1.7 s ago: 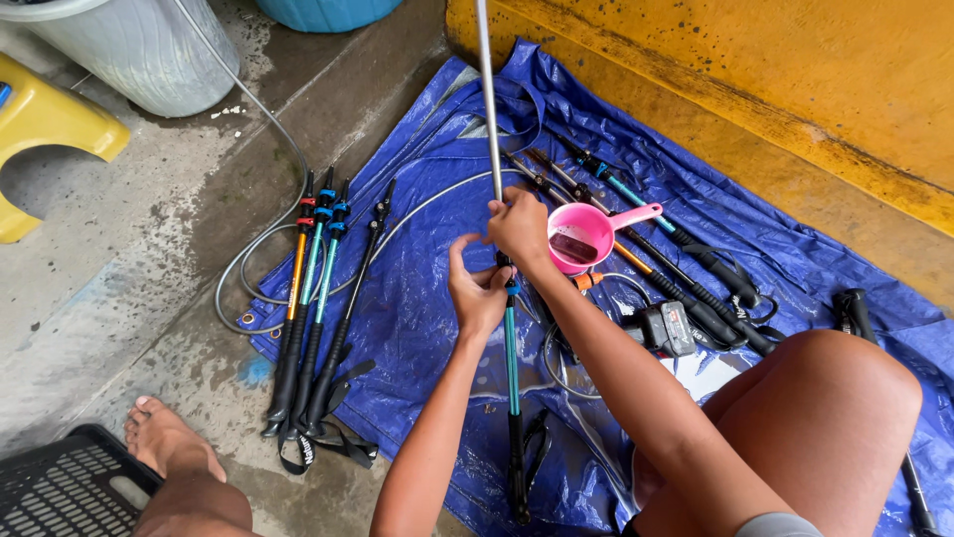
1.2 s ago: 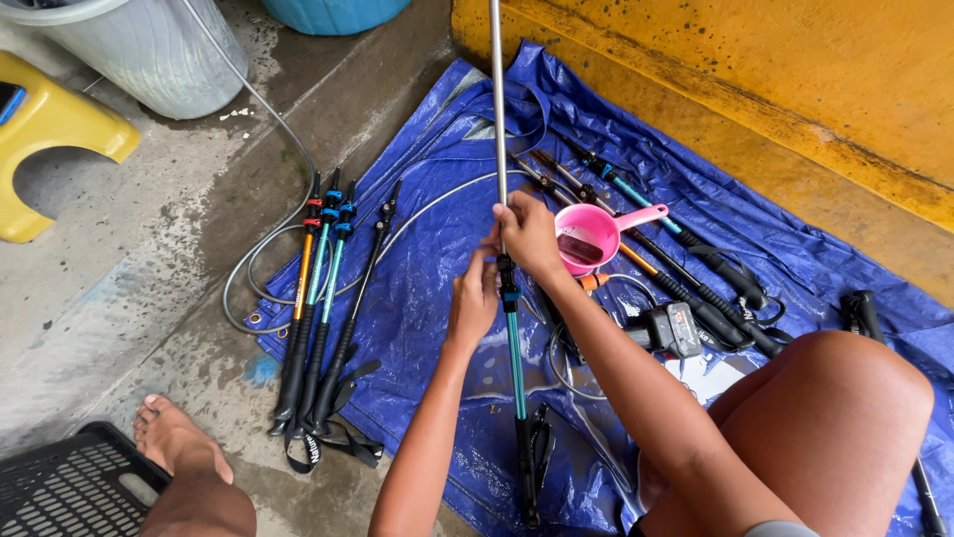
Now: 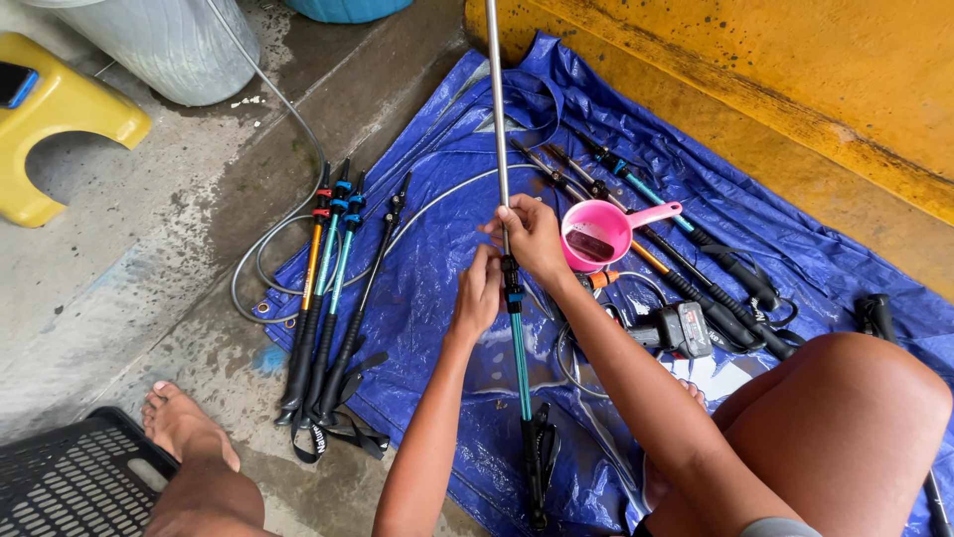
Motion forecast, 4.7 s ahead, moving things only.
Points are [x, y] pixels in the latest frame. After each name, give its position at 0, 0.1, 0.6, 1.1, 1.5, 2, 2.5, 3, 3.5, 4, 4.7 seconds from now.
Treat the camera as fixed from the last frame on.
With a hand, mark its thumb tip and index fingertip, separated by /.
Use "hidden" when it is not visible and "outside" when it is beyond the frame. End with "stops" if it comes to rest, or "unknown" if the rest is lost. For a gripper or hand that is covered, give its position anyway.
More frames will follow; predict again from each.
left hand: [490, 261]/[501, 265] [487, 263]/[501, 263] [487, 258]/[504, 277] [492, 252]/[501, 285] [487, 250]/[505, 272] [486, 251]/[493, 286] [523, 268]/[527, 273] [523, 265]/[529, 274] [525, 266]/[530, 275] [527, 265]/[533, 270] [522, 260]/[527, 266]
right hand: [498, 205]/[493, 212] [497, 205]/[491, 212] [497, 208]/[490, 214] [502, 208]/[496, 215] [494, 210]/[490, 217] [493, 210]/[488, 216] [498, 219]/[506, 228] [502, 201]/[500, 213] [504, 193]/[502, 207] [503, 214]/[498, 216] [502, 193]/[502, 209]

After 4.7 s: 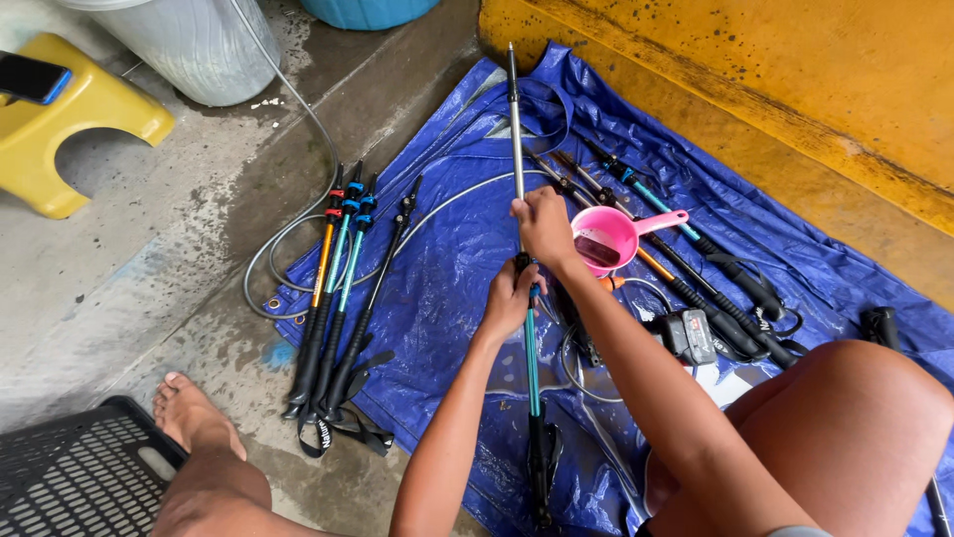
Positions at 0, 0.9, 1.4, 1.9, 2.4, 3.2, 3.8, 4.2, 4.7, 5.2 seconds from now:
teal trekking pole: [529, 321] [530, 311] [526, 318] [524, 328] [524, 334] [530, 334] [520, 332] [522, 338] [524, 340] [526, 344]
left hand: [532, 265]/[537, 270] [532, 266]/[532, 236] [527, 269]/[532, 244] [526, 268]/[531, 243] [528, 270]/[528, 239] [499, 255]/[458, 228] [488, 238]/[485, 232] [493, 246]/[492, 232] [499, 249]/[497, 237] [504, 247]/[501, 237]
right hand: [514, 198]/[514, 214] [515, 214]/[520, 217] [511, 222]/[512, 225] [511, 219]/[512, 226] [505, 211]/[506, 206] [518, 240]/[527, 196] [510, 237]/[509, 224] [515, 233]/[511, 239] [522, 238]/[514, 238] [524, 236]/[520, 250]

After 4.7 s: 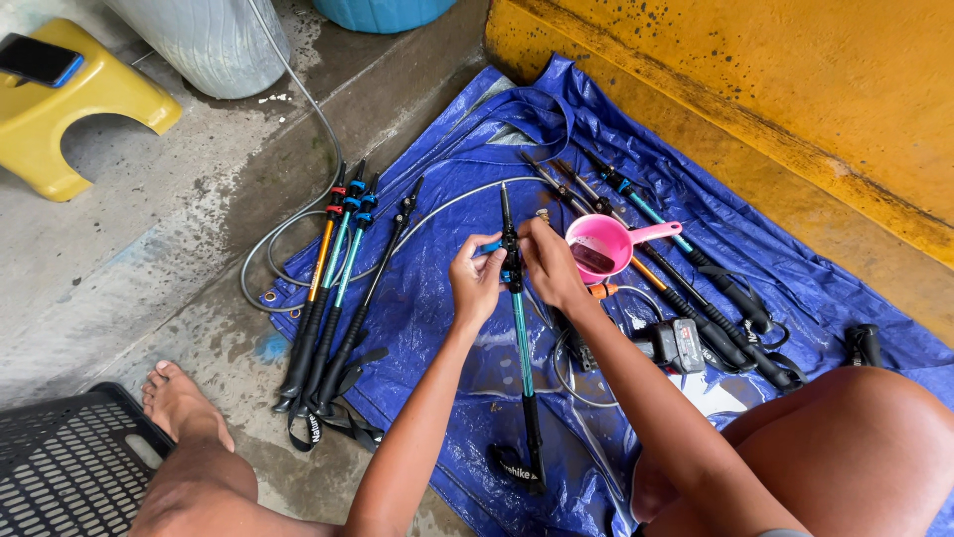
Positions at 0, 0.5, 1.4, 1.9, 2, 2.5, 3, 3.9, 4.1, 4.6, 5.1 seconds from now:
teal trekking pole: [522, 340] [524, 345] [516, 346] [522, 354] [523, 354] [521, 352] [519, 343] [527, 349] [530, 346] [525, 337] [508, 365]
cordless pressure washer gun: [639, 348] [639, 348] [639, 348] [639, 348] [639, 348] [639, 348] [639, 348] [639, 348] [639, 348] [639, 348] [610, 334]
left hand: [501, 249]/[499, 238] [505, 249]/[504, 239] [496, 250]/[496, 240] [508, 260]/[504, 253] [510, 260]/[505, 252] [507, 257]/[504, 248] [522, 255]/[491, 235] [531, 282]/[512, 250] [537, 288]/[511, 244] [533, 307]/[530, 286] [516, 341]/[491, 322]
right hand: [524, 239]/[516, 240] [526, 238]/[521, 251] [519, 243]/[519, 252] [525, 243]/[525, 264] [525, 243]/[525, 265] [529, 247]/[524, 258] [515, 245]/[497, 235] [518, 240]/[507, 242] [521, 235]/[509, 238] [509, 273]/[532, 238] [597, 365]/[585, 304]

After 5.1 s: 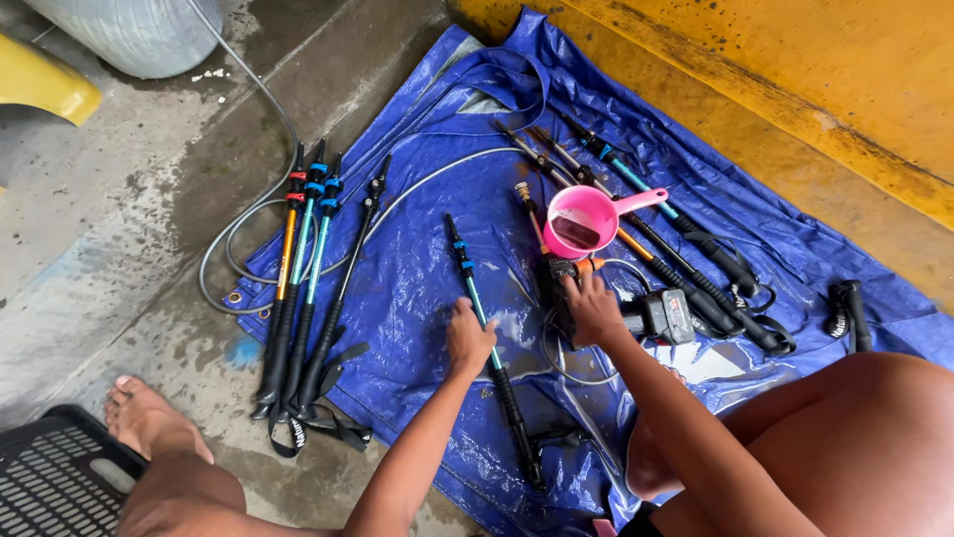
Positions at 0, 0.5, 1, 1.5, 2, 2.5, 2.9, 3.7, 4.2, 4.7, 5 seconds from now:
teal trekking pole: [490, 348] [486, 324] [474, 299] [465, 292] [468, 292] [452, 269] [467, 278] [462, 321] [437, 287] [453, 286] [450, 282]
cordless pressure washer gun: [593, 316] [594, 320] [530, 298] [529, 297] [562, 276] [574, 286] [582, 257] [679, 245] [713, 245] [668, 264] [647, 283]
left hand: [497, 322]/[470, 305] [500, 331]/[478, 302] [482, 300]/[469, 278] [471, 298]/[457, 274] [473, 288]/[458, 272] [463, 269]/[446, 243] [460, 287]/[479, 276] [461, 323]/[465, 311] [460, 288]/[450, 285] [454, 257]/[458, 262] [446, 248]/[453, 249]
right hand: [581, 340]/[566, 280] [590, 324]/[583, 303] [525, 300]/[524, 266] [537, 312]/[530, 280] [544, 295]/[536, 265] [562, 320]/[547, 299] [561, 300]/[550, 279] [632, 273]/[612, 240] [649, 266]/[623, 229] [605, 288]/[582, 253] [590, 302]/[567, 275]

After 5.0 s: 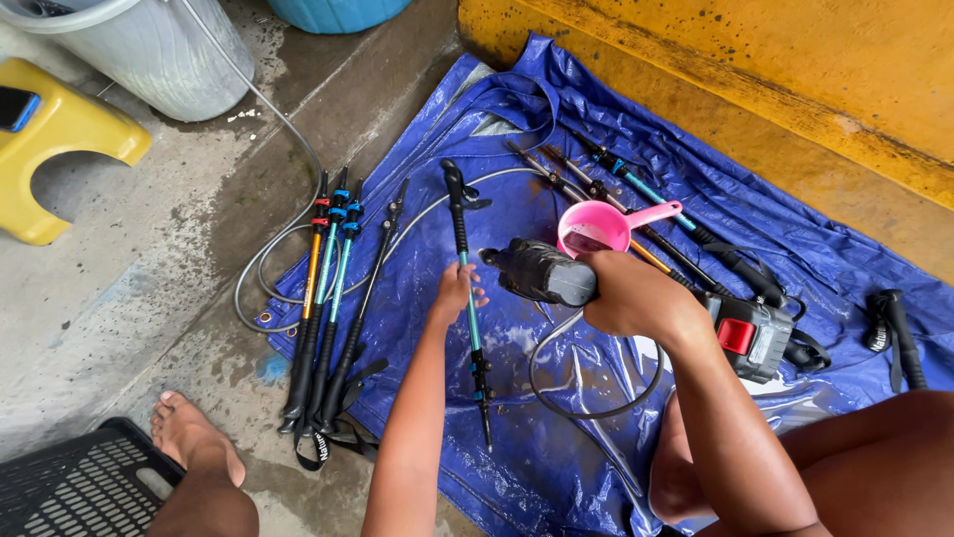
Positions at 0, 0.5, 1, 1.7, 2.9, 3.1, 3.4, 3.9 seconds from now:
teal trekking pole: [470, 298] [485, 313] [473, 317] [437, 264] [447, 296] [441, 295] [411, 294] [388, 293]
cordless pressure washer gun: [619, 295] [605, 273] [604, 274] [626, 259] [651, 255] [661, 246] [609, 263] [544, 314]
left hand: [466, 265]/[473, 267] [490, 282]/[492, 287] [474, 281]/[478, 281] [445, 255]/[408, 229] [453, 290]/[428, 295] [462, 296]/[431, 308] [422, 286]/[411, 295] [428, 296]/[414, 286]
right hand: [600, 316]/[579, 289] [584, 292]/[569, 251] [584, 293]/[568, 257] [606, 272]/[588, 242] [623, 264]/[603, 229] [633, 260]/[618, 208] [592, 279]/[578, 225] [543, 340]/[530, 301]

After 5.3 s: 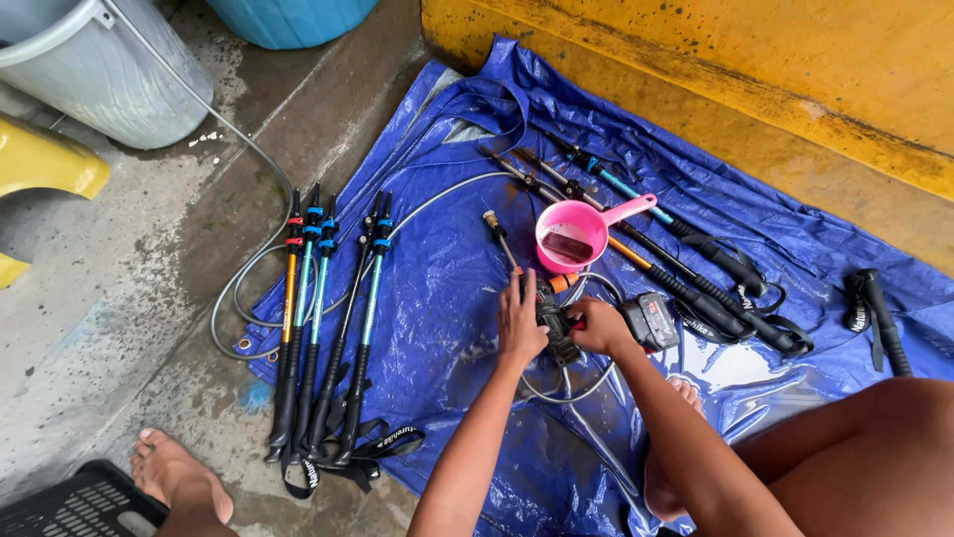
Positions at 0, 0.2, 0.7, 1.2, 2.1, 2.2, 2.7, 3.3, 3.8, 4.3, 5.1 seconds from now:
pink water dipper: [571, 234] [571, 234] [565, 217] [554, 221] [559, 221] [560, 227] [550, 233] stops
orange trekking pole: [629, 255] [629, 255] [629, 255] [614, 241] [616, 202] [612, 198] [500, 256] [479, 307] [493, 340] [487, 356] [485, 359]
left hand: [549, 330]/[530, 269] [559, 306]/[546, 256] [602, 244]/[612, 233] [578, 232]/[586, 220] [563, 208]/[506, 173] [546, 208]/[503, 181] [484, 233]/[483, 226] [489, 286]/[483, 273] [496, 320]/[499, 305] [485, 283]/[464, 251] [477, 271]/[469, 252]
right hand: [570, 336]/[567, 319] [575, 325]/[574, 307] [592, 302]/[600, 295] [614, 273]/[620, 259] [620, 235]/[621, 230] [620, 233]/[619, 228] [503, 262]/[498, 272] [480, 263]/[483, 253] [474, 237]/[479, 217] [454, 257]/[464, 237] [467, 234]/[464, 241]

